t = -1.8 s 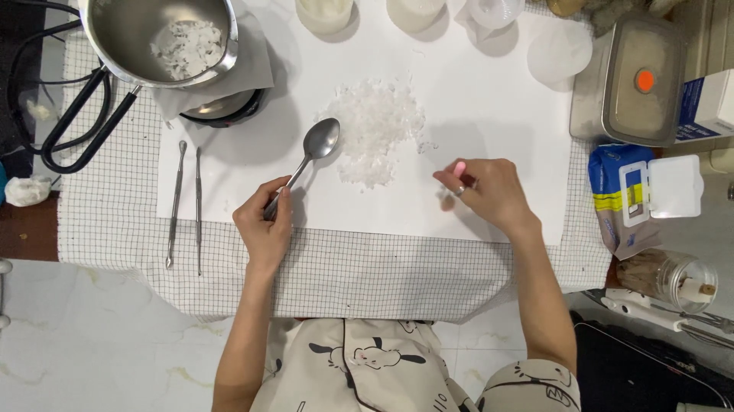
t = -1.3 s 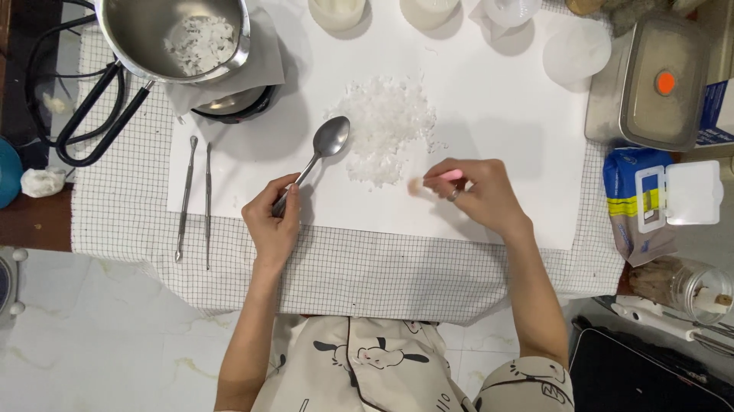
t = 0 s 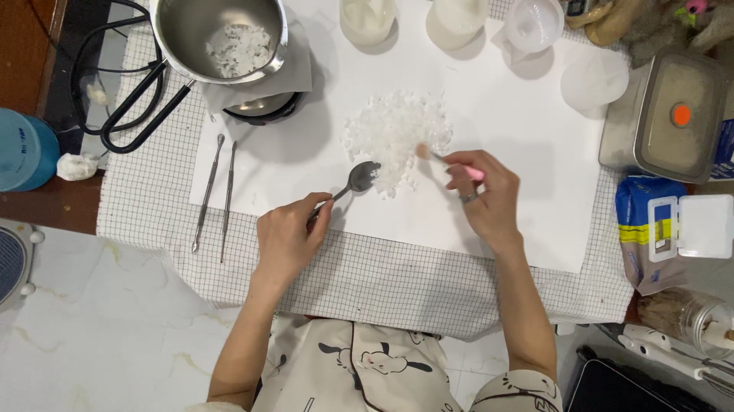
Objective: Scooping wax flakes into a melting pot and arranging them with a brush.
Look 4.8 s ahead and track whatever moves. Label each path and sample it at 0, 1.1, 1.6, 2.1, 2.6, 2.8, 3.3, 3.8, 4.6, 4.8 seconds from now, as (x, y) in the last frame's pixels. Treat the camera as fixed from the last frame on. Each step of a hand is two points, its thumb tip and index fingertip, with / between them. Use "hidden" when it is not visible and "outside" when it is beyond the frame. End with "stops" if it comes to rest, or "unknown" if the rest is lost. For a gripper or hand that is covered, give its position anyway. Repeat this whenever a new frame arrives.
metal spoon: (343, 191) (353, 181) (315, 160) (315, 159) (215, 99) (150, 61) (162, 56) (162, 58) (166, 74) (165, 74)
pink-handled brush: (450, 162) (415, 164) (393, 134) (389, 132) (292, 32) outside (195, 33) (227, 31) (223, 37) (234, 24)
left hand: (328, 204)/(329, 201) (330, 190)/(337, 193) (284, 171)/(300, 173) (283, 168)/(300, 170) (183, 115)/(204, 117) (112, 77)/(140, 99) (146, 83)/(153, 85) (147, 86)/(153, 87) (143, 102)/(151, 104) (139, 100)/(151, 108)
right hand: (452, 162)/(445, 160) (411, 152)/(411, 166) (387, 113)/(396, 137) (383, 107)/(391, 134) outside/(299, 39) outside (192, 39)/(194, 38) (216, 34)/(221, 32) (225, 30)/(219, 34) (239, 24)/(234, 27)

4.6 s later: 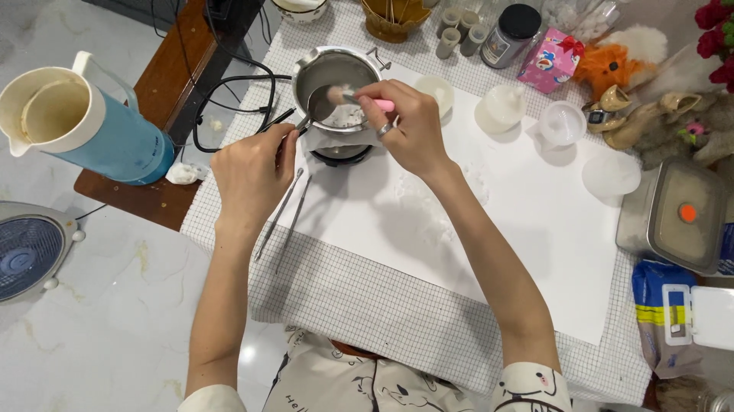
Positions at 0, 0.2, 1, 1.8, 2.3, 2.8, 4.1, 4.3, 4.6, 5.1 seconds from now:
metal spoon: (309, 118) (309, 118) (344, 200) (357, 234) (357, 233) (375, 236) (373, 228) (376, 225) (397, 223) (400, 224)
pink-handled brush: (360, 101) (367, 94) (394, 183) (357, 173) (445, 195) (460, 238) (484, 229) (500, 225) (455, 218) (472, 238)
left hand: (288, 133)/(291, 135) (288, 131)/(291, 138) (315, 224)/(323, 220) (334, 242)/(341, 242) (332, 240)/(339, 240) (352, 244)/(358, 245) (359, 234)/(357, 236) (365, 233)/(361, 232) (385, 230)/(383, 229) (386, 230)/(384, 230)
right hand: (364, 97)/(357, 98) (372, 94)/(365, 95) (383, 180)/(384, 182) (355, 173)/(352, 169) (444, 184)/(450, 194) (466, 236)/(462, 235) (482, 210)/(484, 232) (488, 211)/(493, 227) (451, 210)/(451, 217) (459, 220)/(466, 243)

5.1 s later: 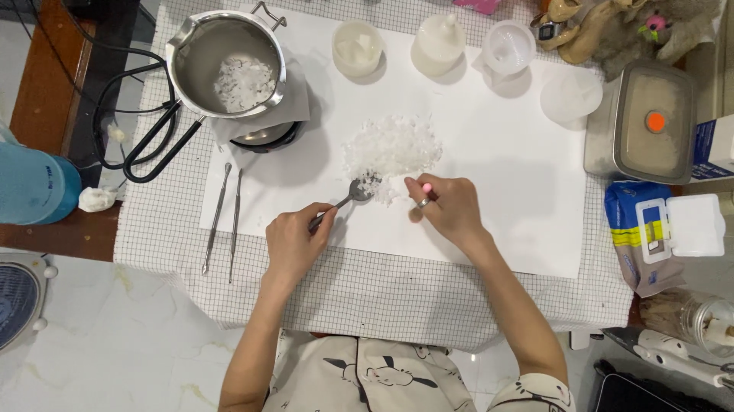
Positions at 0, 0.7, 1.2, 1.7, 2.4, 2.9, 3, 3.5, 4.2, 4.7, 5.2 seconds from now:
metal spoon: (345, 201) (349, 198) (301, 165) (153, 107) (160, 107) (167, 106) (169, 105) (169, 102) (164, 111) (165, 106) (183, 99)
pink-handled brush: (422, 200) (397, 182) (366, 131) (205, 49) (221, 56) (230, 69) (231, 71) (235, 76) (192, 104) (209, 99) (244, 75)
left hand: (331, 211)/(330, 211) (327, 206)/(333, 211) (265, 172)/(278, 174) (126, 121)/(138, 122) (138, 123)/(150, 132) (142, 121)/(154, 130) (145, 120)/(153, 126) (142, 118)/(151, 125) (156, 135)/(160, 132) (159, 130)/(159, 129) (171, 133)/(174, 130)
right hand: (404, 184)/(418, 206) (383, 164)/(393, 184) (347, 96)/(374, 132) (164, 10)/(209, 50) (206, 41)/(229, 59) (226, 62)/(237, 72) (225, 62)/(236, 74) (229, 75)/(234, 80) (200, 118)/(198, 107) (214, 115)/(212, 103) (247, 70)/(243, 77)

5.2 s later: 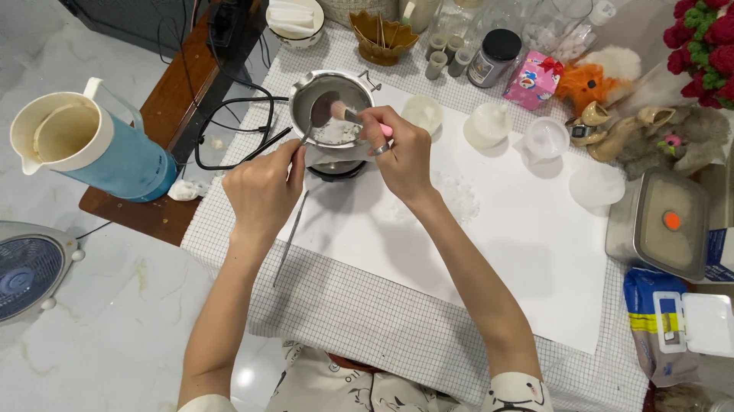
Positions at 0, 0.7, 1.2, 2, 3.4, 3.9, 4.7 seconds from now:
metal spoon: (310, 128) (310, 132) (359, 227) (361, 224) (394, 223) (406, 224) (414, 229)
pink-handled brush: (361, 120) (359, 129) (508, 158) (484, 178) (480, 212) (470, 228) (462, 223)
left hand: (292, 150)/(296, 148) (299, 147)/(296, 147) (345, 244)/(344, 240) (346, 238)/(346, 236) (383, 234)/(379, 233) (394, 235)/(390, 232) (399, 236)/(401, 236)
right hand: (366, 117)/(359, 121) (368, 130)/(359, 131) (514, 156)/(508, 151) (491, 181)/(484, 175) (473, 214)/(474, 212) (469, 227)/(466, 224) (463, 215)/(457, 222)

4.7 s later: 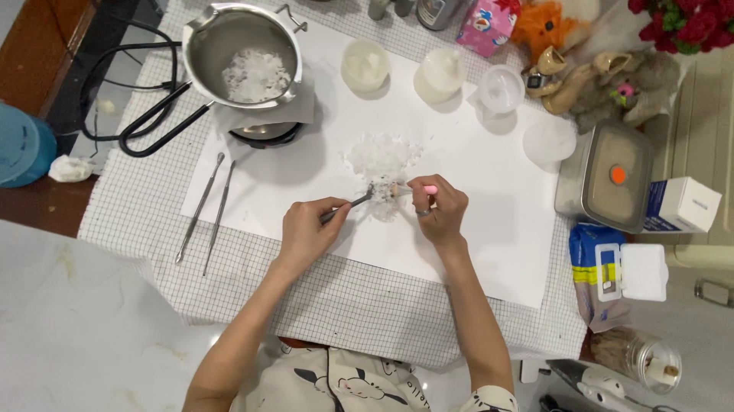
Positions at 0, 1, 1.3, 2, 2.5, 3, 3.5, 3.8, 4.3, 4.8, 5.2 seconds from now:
metal spoon: (364, 198) (339, 173) (267, 141) (199, 83) (210, 82) (209, 72) (201, 65) (200, 73) (203, 73) (208, 80) (205, 70)
pink-handled brush: (415, 189) (407, 165) (343, 105) (245, 39) (246, 73) (247, 73) (273, 90) (279, 65) (260, 87) (250, 69) (268, 80)
left hand: (347, 208)/(349, 207) (316, 181)/(325, 181) (248, 152)/(259, 146) (189, 106)/(190, 105) (201, 105)/(203, 104) (193, 95)/(195, 96) (179, 86)/(178, 82) (182, 92)/(185, 93) (184, 95)/(187, 95) (188, 99)/(193, 99) (182, 93)/(182, 88)
right hand: (415, 180)/(410, 188) (408, 155)/(406, 165) (342, 81)/(344, 108) (251, 41)/(241, 32) (252, 86)/(237, 71) (255, 90)/(240, 71) (270, 100)/(265, 88) (287, 75)/(276, 60) (266, 93)/(254, 80) (263, 87)/(249, 69) (276, 86)/(263, 73)

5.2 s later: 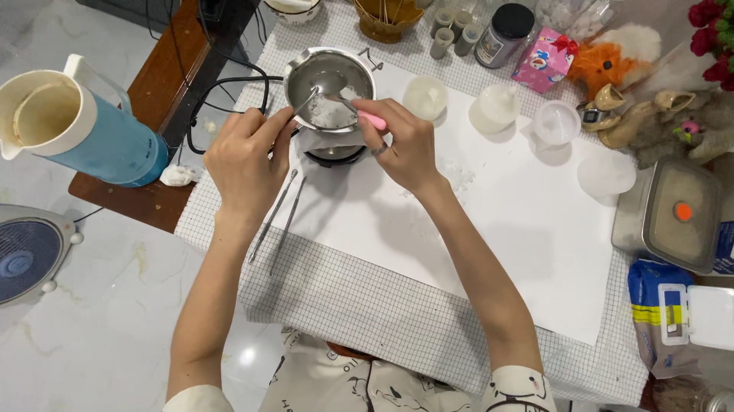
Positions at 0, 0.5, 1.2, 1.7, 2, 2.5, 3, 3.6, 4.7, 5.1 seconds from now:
metal spoon: (307, 102) (311, 111) (298, 108) (299, 111) (287, 112) (298, 136) (347, 213) (333, 213) (344, 218) (346, 221)
pink-handled brush: (356, 111) (373, 98) (360, 96) (343, 121) (384, 103) (381, 175) (441, 216) (425, 234) (418, 248) (458, 257)
left hand: (288, 119)/(289, 116) (287, 126)/(291, 127) (271, 127)/(277, 126) (274, 133)/(279, 134) (265, 138)/(270, 136) (275, 171)/(279, 167) (328, 232)/(331, 230) (315, 234)/(316, 231) (323, 238)/(324, 236) (326, 238)/(327, 236)
right hand: (361, 116)/(352, 105) (381, 98)/(374, 91) (371, 105)/(363, 93) (352, 133)/(346, 117) (400, 105)/(390, 99) (390, 164)/(387, 177) (444, 204)/(442, 213) (428, 230)/(425, 230) (413, 243)/(415, 244) (458, 237)/(459, 254)

